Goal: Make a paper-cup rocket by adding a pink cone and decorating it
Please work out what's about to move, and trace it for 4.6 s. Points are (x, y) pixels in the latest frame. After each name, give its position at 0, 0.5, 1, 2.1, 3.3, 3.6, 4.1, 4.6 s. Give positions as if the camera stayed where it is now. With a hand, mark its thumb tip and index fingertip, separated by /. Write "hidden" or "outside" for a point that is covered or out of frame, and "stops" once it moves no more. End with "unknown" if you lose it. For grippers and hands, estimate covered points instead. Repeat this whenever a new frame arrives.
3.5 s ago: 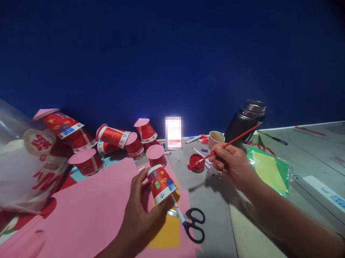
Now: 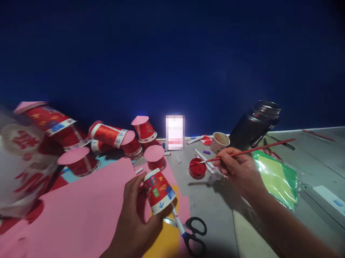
red printed paper cup: (159, 191) (162, 208) (160, 213) (163, 218) (164, 222) stops
long red paintbrush: (243, 152) (226, 190) (244, 200) (242, 201) (241, 202) (241, 201) (240, 202) (238, 201)
left hand: (167, 201)/(147, 174) (165, 228)/(153, 188) (173, 232)/(156, 189) (178, 241)/(161, 193) (182, 250)/(164, 197) (182, 250)/(164, 197) (181, 248)/(164, 197) (180, 248)/(164, 196)
right hand: (220, 153)/(219, 157) (206, 191)/(205, 194) (208, 202)/(206, 207) (205, 207)/(203, 213) (209, 209)/(204, 215) stops

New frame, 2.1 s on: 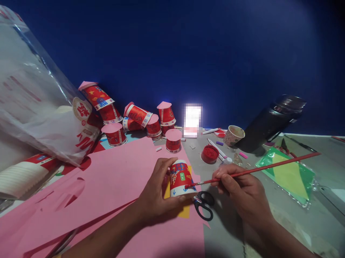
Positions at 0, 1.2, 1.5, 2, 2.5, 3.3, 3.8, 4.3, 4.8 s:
red printed paper cup: (182, 178) (182, 181) (183, 181) (182, 181) (183, 181) (180, 177) (182, 179) (184, 184) (185, 185)
long red paintbrush: (253, 170) (252, 170) (252, 169) (252, 170) (250, 169) (266, 170) (264, 172) (261, 173) (259, 172)
left hand: (193, 196)/(180, 161) (195, 202)/(183, 164) (196, 202)/(183, 164) (195, 201)/(183, 163) (195, 200)/(183, 164) (189, 194)/(178, 159) (191, 198)/(181, 161) (191, 207)/(184, 164) (190, 210)/(185, 165)
right hand: (219, 172)/(215, 179) (222, 173)/(217, 179) (223, 173)/(218, 178) (222, 174)/(217, 179) (223, 173)/(219, 179) (226, 170)/(223, 177) (222, 176)/(219, 179) (222, 179)/(220, 184) (222, 181)/(219, 188)

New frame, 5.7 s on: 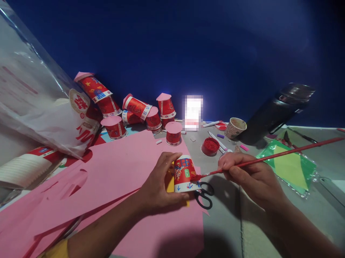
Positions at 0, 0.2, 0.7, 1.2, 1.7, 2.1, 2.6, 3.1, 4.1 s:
red printed paper cup: (185, 174) (186, 174) (186, 175) (186, 174) (185, 174) (185, 174) (186, 175) (185, 169) (191, 179)
long red paintbrush: (267, 158) (267, 158) (264, 160) (269, 158) (269, 161) (268, 162) (271, 163) (274, 156) (217, 189)
left hand: (193, 198)/(185, 157) (196, 198)/(186, 157) (195, 199)/(186, 157) (195, 198)/(185, 157) (196, 197)/(185, 157) (197, 198)/(186, 157) (197, 198)/(186, 157) (193, 187)/(181, 153) (196, 207)/(185, 157)
right hand: (228, 166)/(223, 169) (228, 167)/(223, 172) (223, 171)/(220, 177) (224, 169)/(220, 175) (223, 170)/(221, 175) (220, 174)/(218, 180) (220, 174)/(218, 180) (233, 158)/(229, 160) (199, 218)/(200, 155)

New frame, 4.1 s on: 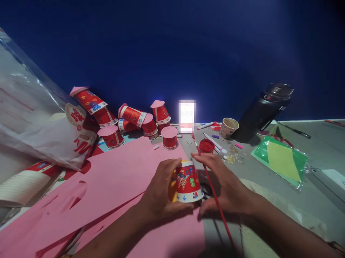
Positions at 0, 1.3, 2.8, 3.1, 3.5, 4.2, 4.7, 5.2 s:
red printed paper cup: (188, 182) (171, 165) (174, 167) (173, 167) (174, 170) stops
long red paintbrush: (212, 189) (252, 178) (248, 189) (250, 185) (249, 190) (250, 187) (253, 180) (257, 165)
left hand: (194, 209)/(181, 161) (181, 178)/(164, 149) (181, 179)/(166, 151) (181, 180)/(166, 151) (181, 183)/(169, 153) (184, 186)/(170, 154) (183, 184)/(169, 153) (186, 186)/(173, 154)
right hand: (197, 219)/(194, 157) (221, 173)/(216, 171) (216, 183)/(207, 186) (220, 180)/(212, 183) (216, 184)/(208, 189) (218, 181)/(211, 187) (223, 178)/(216, 182) (221, 166)/(218, 171)

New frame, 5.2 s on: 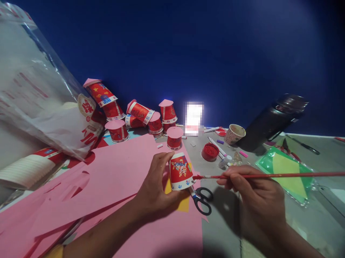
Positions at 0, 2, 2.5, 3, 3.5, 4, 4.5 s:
red printed paper cup: (181, 172) hidden hidden (179, 166) (181, 173) (180, 178) (182, 182)
long red paintbrush: (268, 176) (256, 144) (260, 139) (265, 139) (270, 191) (268, 196) (264, 185)
right hand: (229, 172)/(224, 177) (228, 143)/(224, 147) (229, 138)/(226, 145) (248, 133)/(240, 142) (227, 183)/(221, 187) (228, 191)/(222, 196) (223, 187)/(218, 193)

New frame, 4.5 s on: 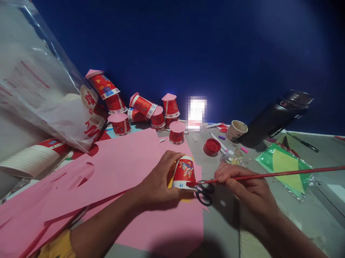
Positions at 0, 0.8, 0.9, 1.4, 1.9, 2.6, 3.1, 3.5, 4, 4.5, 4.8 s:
long red paintbrush: (267, 176) (269, 175) (269, 174) (274, 172) (274, 172) (274, 172) (272, 171) (271, 171) (276, 168) (279, 173) (275, 177)
right hand: (226, 178)/(221, 184) (227, 179)/(221, 186) (229, 178)/(224, 184) (233, 175)/(229, 179) (231, 179)/(226, 183) (232, 179)/(226, 185) (228, 179)/(224, 186) (229, 178)/(224, 185) (236, 172)/(232, 176) (231, 176)/(227, 181) (227, 181)/(223, 188)

